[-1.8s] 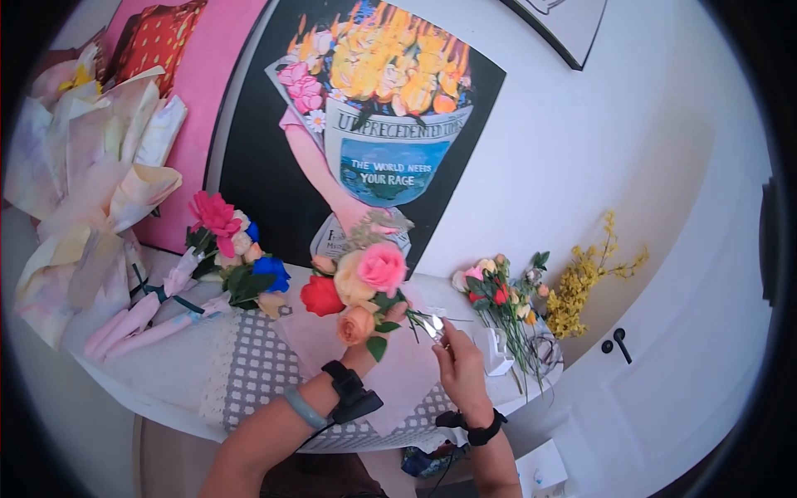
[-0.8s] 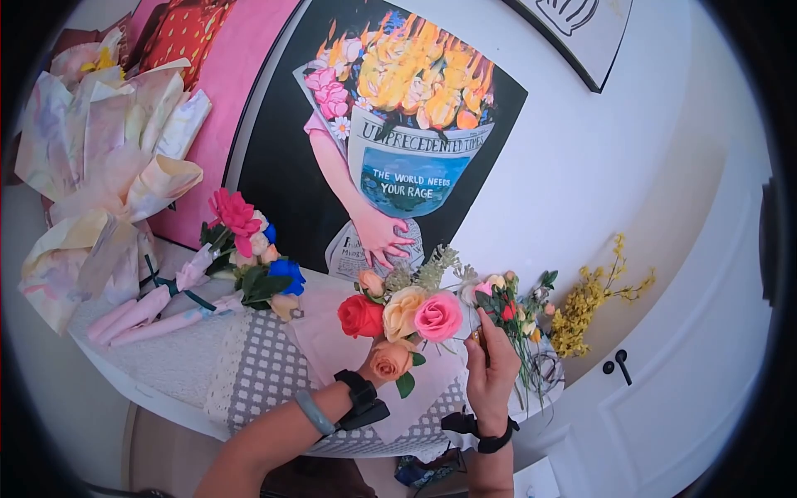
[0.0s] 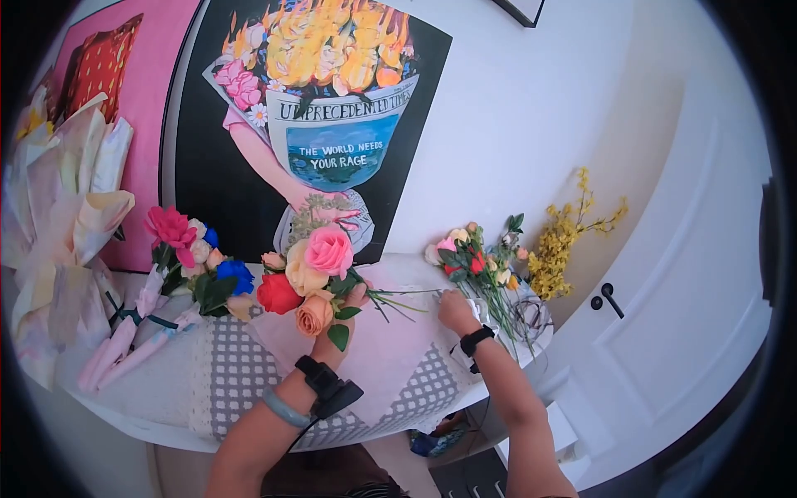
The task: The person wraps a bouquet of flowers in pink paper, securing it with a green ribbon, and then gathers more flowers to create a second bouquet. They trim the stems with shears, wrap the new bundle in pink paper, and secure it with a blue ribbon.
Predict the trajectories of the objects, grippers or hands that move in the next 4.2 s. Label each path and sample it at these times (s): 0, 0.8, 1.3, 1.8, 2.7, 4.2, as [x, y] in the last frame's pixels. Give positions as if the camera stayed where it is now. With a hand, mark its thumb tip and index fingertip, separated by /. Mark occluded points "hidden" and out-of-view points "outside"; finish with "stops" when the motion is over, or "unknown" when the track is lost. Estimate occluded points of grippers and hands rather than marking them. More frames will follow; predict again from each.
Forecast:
bunch of pink, red and peach roses: [321, 279] [309, 271] [324, 278] [404, 286] [453, 305] [442, 312]
left hand: [361, 286]/[365, 286] [351, 277]/[358, 276] [365, 287]/[371, 287] [453, 302]/[458, 301] [486, 312]/[485, 303] [472, 320]/[469, 309]
right hand: [444, 307]/[444, 302] [385, 368]/[380, 337] [396, 366]/[377, 337] [465, 331]/[475, 301] [498, 318]/[498, 323] [500, 325]/[497, 327]

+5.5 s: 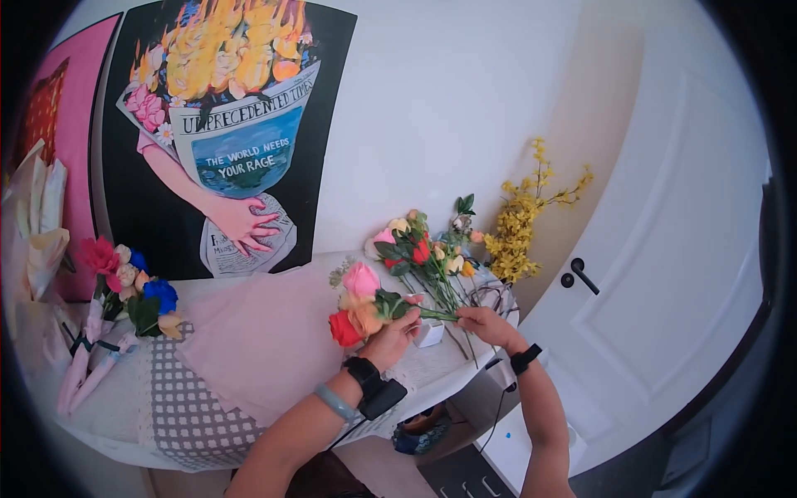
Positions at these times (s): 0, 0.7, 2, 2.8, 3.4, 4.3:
bunch of pink, red and peach roses: [376, 306] [378, 300] [234, 304] [271, 257] [285, 255] [192, 389]
left hand: [414, 309]/[412, 301] [409, 307]/[412, 305] [277, 317]/[283, 316] [219, 343]/[210, 333] [214, 308]/[208, 297] [297, 435]/[288, 420]
right hand: [460, 323]/[458, 321] [456, 324]/[454, 337] [318, 340]/[326, 334] [328, 331]/[326, 341] [333, 328]/[330, 338] [279, 393]/[283, 395]

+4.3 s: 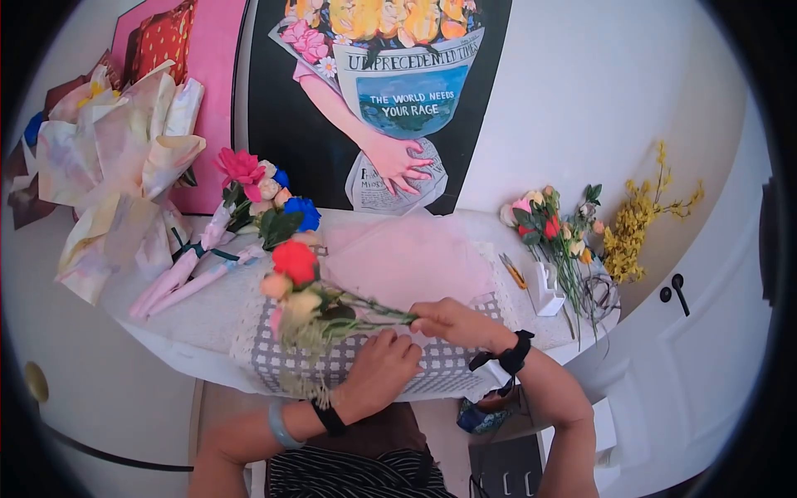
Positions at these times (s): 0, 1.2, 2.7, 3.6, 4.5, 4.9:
bunch of pink, red and peach roses: [321, 306] [304, 295] [305, 314] [303, 310] [306, 311] [321, 303]
pink wrapping paper: [405, 271] [403, 274] [391, 281] [392, 278] [396, 274] [406, 272]
left hand: [414, 372]/[413, 354] [365, 318]/[366, 312] [373, 338]/[372, 332] [371, 337]/[386, 326] [371, 340]/[378, 324] [383, 340]/[393, 327]
right hand: [416, 323]/[417, 327] [404, 322]/[408, 319] [400, 324]/[403, 322] [410, 337]/[402, 330] [404, 330]/[403, 325] [416, 336]/[418, 331]

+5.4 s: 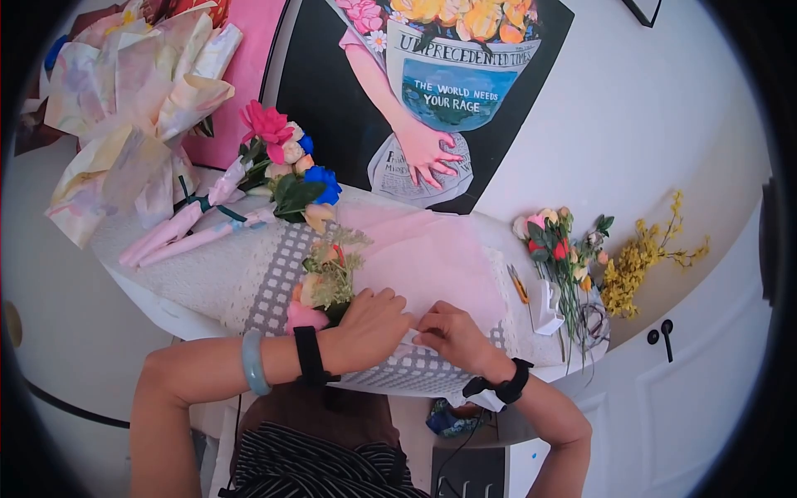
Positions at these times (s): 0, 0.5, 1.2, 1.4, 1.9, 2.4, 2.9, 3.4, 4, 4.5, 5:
bunch of pink, red and peach roses: [330, 284] [334, 271] [335, 271] [337, 268] [349, 257] [358, 252] [356, 247] [353, 244] [357, 233] [356, 236] [350, 236]
left hand: [396, 330]/[398, 328] [404, 314]/[401, 315] [406, 316]/[404, 315] [404, 308]/[403, 308] [409, 302]/[408, 301] [406, 312]/[408, 308] [408, 299]/[410, 299] [410, 292]/[413, 293] [411, 269]/[418, 267] [414, 272]/[417, 272] [413, 268]/[411, 269]
right hand: [421, 339]/[424, 330] [431, 343]/[428, 334] [433, 323]/[434, 319] [430, 332]/[434, 326] [434, 333]/[436, 331] [437, 322]/[438, 318] [433, 323]/[432, 304] [436, 314]/[427, 299] [437, 288]/[434, 281] stops

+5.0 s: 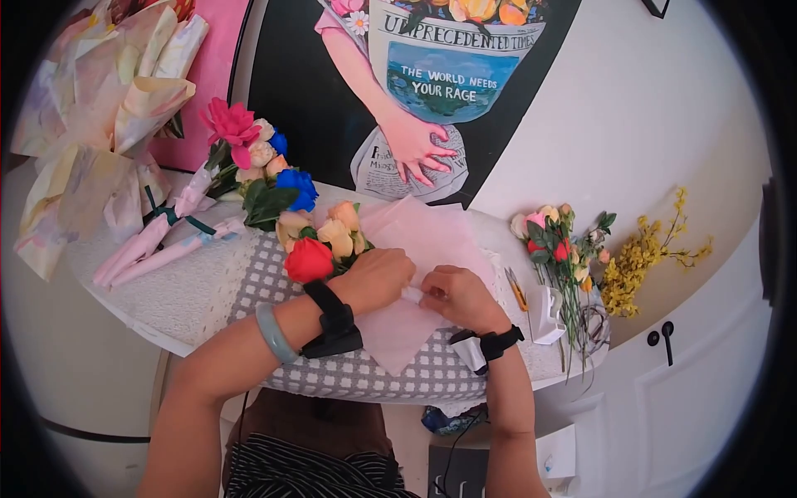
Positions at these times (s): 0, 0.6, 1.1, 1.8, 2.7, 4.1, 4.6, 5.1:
bunch of pink, red and peach roses: [330, 247] [335, 243] [330, 251] [329, 246] [336, 256] [348, 245] [344, 246] [342, 237]
pink wrapping paper: [413, 276] [417, 277] [414, 282] [411, 288] [418, 288] [415, 295] stops
left hand: [401, 281]/[399, 281] [400, 292]/[414, 285] [404, 304]/[399, 297] [404, 285]/[402, 287] [408, 301]/[410, 298] [412, 293]/[416, 288] [409, 287]/[408, 289] [406, 283]/[405, 285]
right hand: [427, 303]/[430, 295] [427, 297]/[422, 293] [428, 307]/[425, 307] [423, 308]/[422, 295] [424, 308]/[421, 303] [433, 305]/[435, 299] [441, 306]/[443, 300] [443, 312]/[445, 298]

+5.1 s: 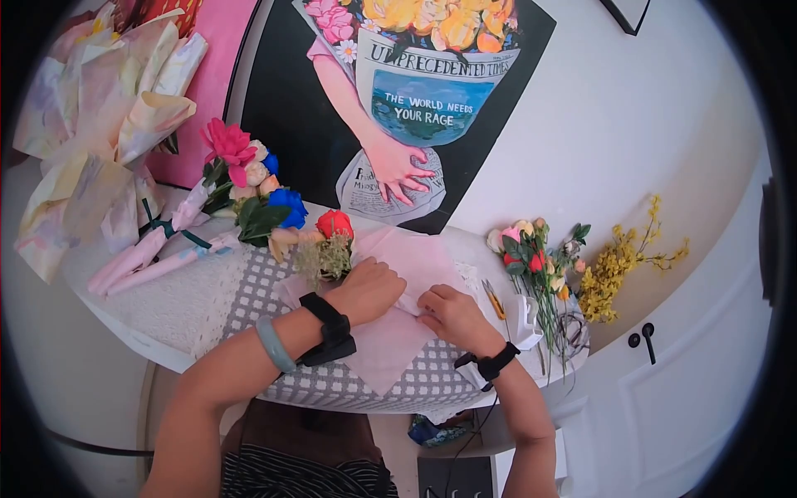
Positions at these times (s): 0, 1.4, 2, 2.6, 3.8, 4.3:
bunch of pink, red and peach roses: [330, 253] [341, 246] [350, 241] [348, 238] [359, 234] [360, 230]
left hand: [390, 295]/[389, 296] [399, 287]/[402, 286] [397, 288]/[409, 280] [398, 277]/[402, 276] [395, 288]/[406, 285] [394, 281]/[408, 279]
right hand: [425, 320]/[426, 307] [420, 306]/[425, 300] [423, 299]/[421, 292] [419, 297]/[420, 286] [420, 294]/[419, 288] [418, 301]/[419, 293]

